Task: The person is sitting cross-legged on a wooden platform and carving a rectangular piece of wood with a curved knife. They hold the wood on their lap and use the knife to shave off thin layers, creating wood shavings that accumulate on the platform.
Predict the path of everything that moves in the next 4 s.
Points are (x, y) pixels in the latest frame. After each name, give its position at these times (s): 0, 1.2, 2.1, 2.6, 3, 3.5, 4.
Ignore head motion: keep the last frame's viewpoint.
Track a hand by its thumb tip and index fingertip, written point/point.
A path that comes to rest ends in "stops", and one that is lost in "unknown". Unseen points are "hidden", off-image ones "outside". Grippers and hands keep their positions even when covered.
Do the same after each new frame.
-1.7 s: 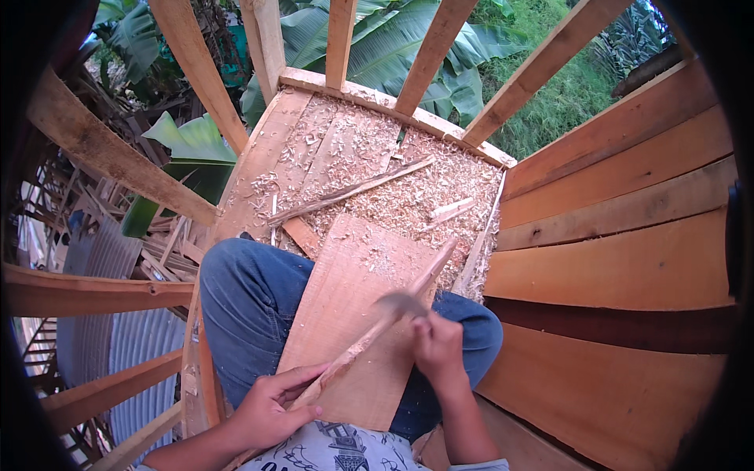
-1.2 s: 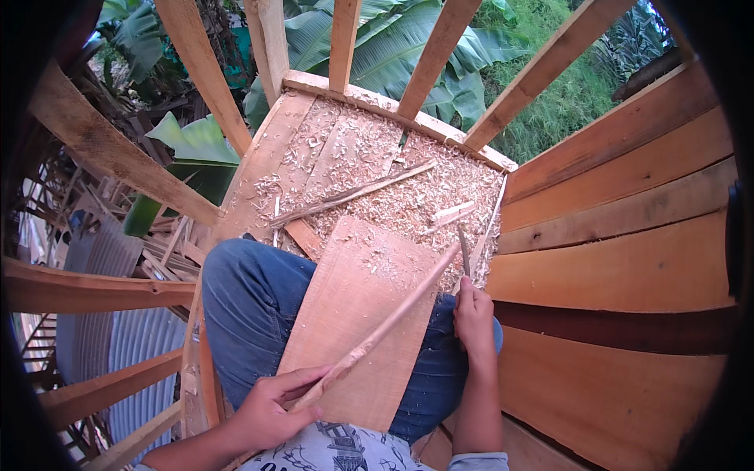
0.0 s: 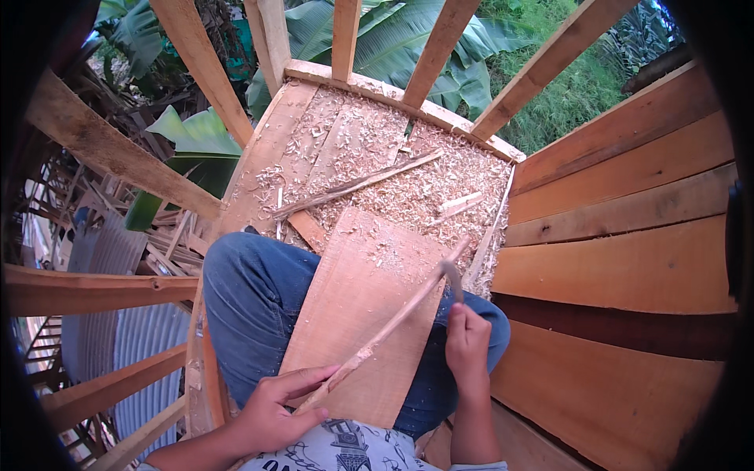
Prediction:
curved knife: (455, 283) (433, 286) (475, 265) (481, 261) (480, 263) (373, 357) (448, 317)
carved flat wood piece: (390, 327) (392, 319) (399, 324) (393, 318) (372, 310) (380, 315) (372, 323)
left hand: (329, 412)/(334, 366) (326, 409)/(331, 364) (331, 416)/(339, 368) (319, 415)/(328, 370) (304, 420)/(312, 375) (313, 423)/(321, 379) (310, 422)/(319, 382)
right hand: (446, 308)/(447, 329) (426, 313)/(434, 324) (468, 281)/(457, 310) (472, 278)/(460, 307) (467, 280)/(457, 310) (377, 368)/(407, 375) (443, 335)/(456, 357)

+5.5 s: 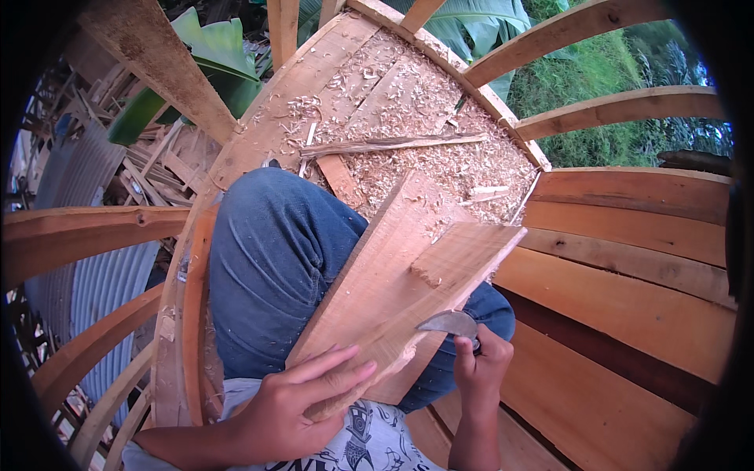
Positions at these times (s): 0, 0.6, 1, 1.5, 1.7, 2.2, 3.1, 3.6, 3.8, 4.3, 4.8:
curved knife: (455, 324) (415, 347) (440, 320) (400, 348) (413, 329) (464, 315) (475, 332) (458, 329) (459, 325) (437, 348) (525, 290)
carved flat wood piece: (426, 312) (423, 308) (423, 308) (419, 307) (413, 301) (413, 304) (428, 318) stops
left hand: (349, 411)/(372, 366) (342, 411)/(361, 365) (342, 411)/(361, 364) (338, 412)/(353, 363) (332, 408)/(350, 358) (334, 407)/(353, 360) (351, 413)/(369, 370) stops
right hand: (447, 333)/(477, 350) (411, 353)/(432, 366) (433, 324)/(454, 337) (410, 355)/(431, 365) (404, 341)/(437, 348) (460, 332)/(466, 346) (472, 354)/(484, 372) (448, 349)/(481, 365) (457, 340)/(488, 357) (444, 359)/(460, 373) (512, 309)/(508, 334)

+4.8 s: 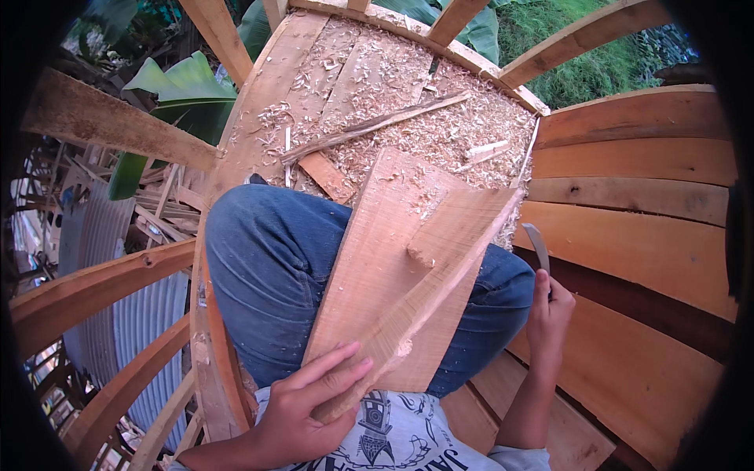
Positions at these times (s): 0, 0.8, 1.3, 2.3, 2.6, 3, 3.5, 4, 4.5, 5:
curved knife: (540, 250) (503, 251) (424, 312) (463, 273) (525, 230) (406, 309) (547, 244) (423, 302) (369, 324) (419, 263)
carved flat wood piece: (424, 297) (422, 291) (418, 281) (408, 282) (402, 274) (406, 275) (398, 281) (390, 271) (386, 271) (380, 275)
left hand: (359, 406)/(366, 362) (357, 406)/(363, 358) (345, 405)/(352, 356) (344, 400)/(345, 349) (335, 401)/(337, 352) (337, 403)/(338, 354) (332, 405)/(329, 356) (327, 400)/(320, 348) (322, 398)/(313, 346) (320, 395)/(314, 344)
right hand: (528, 273)/(531, 301) (509, 267)/(518, 289) (424, 329)/(462, 334) (459, 288)/(496, 297) (528, 255)/(528, 280) (420, 320)/(450, 324) (540, 260)/(530, 280) (436, 318)/(449, 313) (411, 319)/(427, 317) (418, 307)/(432, 307)

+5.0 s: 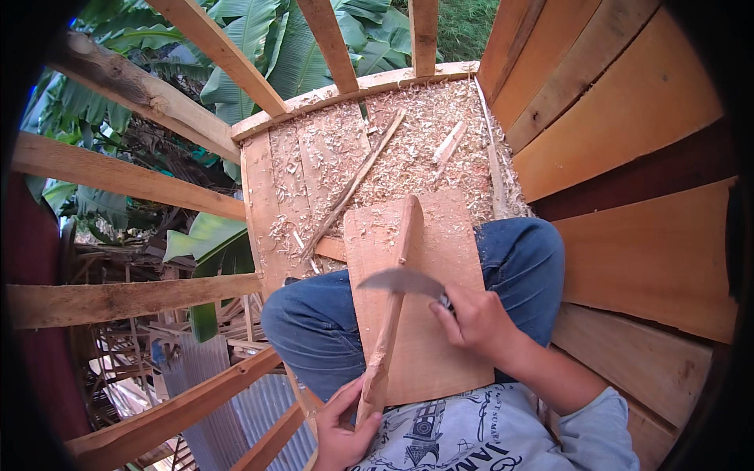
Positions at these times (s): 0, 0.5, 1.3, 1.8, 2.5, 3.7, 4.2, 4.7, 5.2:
curved knife: (415, 283) (415, 308) (457, 325) (486, 260) (471, 322) (483, 242) (430, 322) (428, 284) (430, 273)
carved flat wood piece: (394, 306) (407, 297) (436, 306) (436, 307) (433, 308) (438, 298) (416, 298) (398, 304) (401, 301)
left hand: (383, 416)/(365, 378) (385, 415)/(374, 379) (405, 419)/(398, 383) (406, 420)/(396, 386) (402, 418)/(394, 384) (400, 416)/(389, 382) (391, 413)/(378, 380) stops
right hand: (432, 317)/(446, 310) (439, 317)/(457, 308) (488, 325)/(502, 319) (488, 296)/(501, 292) (484, 316)/(493, 311) (484, 273)/(498, 272) (480, 341)/(466, 315) (471, 331)/(456, 310) (469, 321)/(455, 298)

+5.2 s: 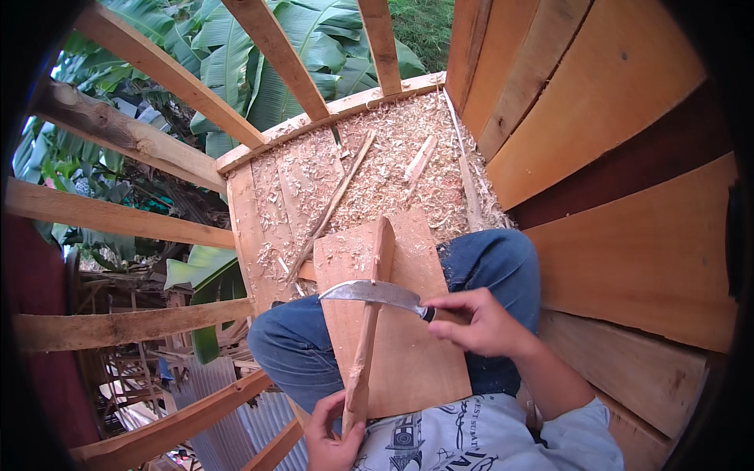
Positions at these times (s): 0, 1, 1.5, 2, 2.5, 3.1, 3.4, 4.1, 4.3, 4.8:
curved knife: (390, 294) (403, 282) (376, 344) (481, 200) (378, 361) (377, 350) (403, 274) (385, 337) (409, 275) (386, 318)
right hand: (430, 339)/(418, 317) (445, 318)/(435, 299) (429, 358)/(417, 334) (471, 267)/(464, 258) (431, 358)/(423, 336) (428, 346)/(422, 328) (442, 315)/(435, 299) (435, 348)/(418, 338) (448, 313)/(431, 318) (441, 312)/(426, 321)

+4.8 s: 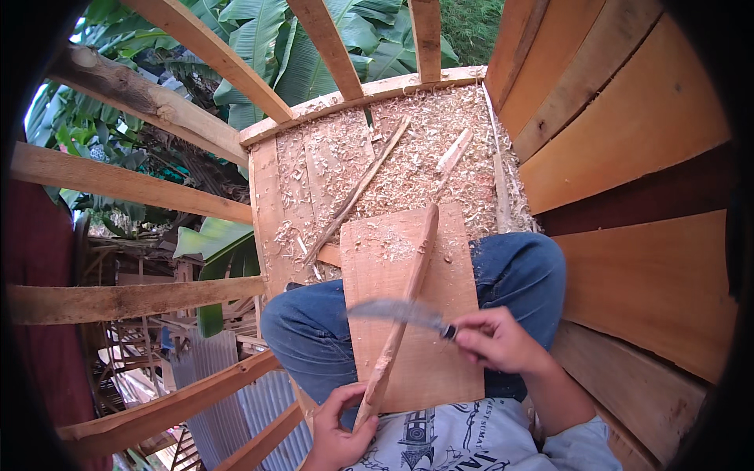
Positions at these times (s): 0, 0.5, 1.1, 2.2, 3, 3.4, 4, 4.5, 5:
curved knife: (412, 313) (418, 297) (438, 262) (441, 258) (433, 254) (420, 268) (468, 221) (441, 296) (468, 260)
carved flat wood piece: (405, 305) (403, 313) (402, 309) (404, 309) (393, 306) (394, 308) (406, 311) (408, 313) (422, 317)
left hand: (378, 418)/(364, 388) (377, 418)/(364, 386) (377, 418)/(362, 387) (379, 417)/(366, 386) (374, 414)/(356, 383) (372, 415)/(357, 384) (377, 418)/(363, 388) (381, 418)/(367, 387) (388, 419)/(380, 389)
right hand: (470, 313)/(453, 319) (459, 322)/(444, 334) (459, 305)/(463, 288) (467, 306)/(456, 315) (457, 301)/(447, 310) (447, 315)/(435, 323) (485, 266)/(474, 286) (467, 334)/(465, 316) (488, 289)/(517, 299)

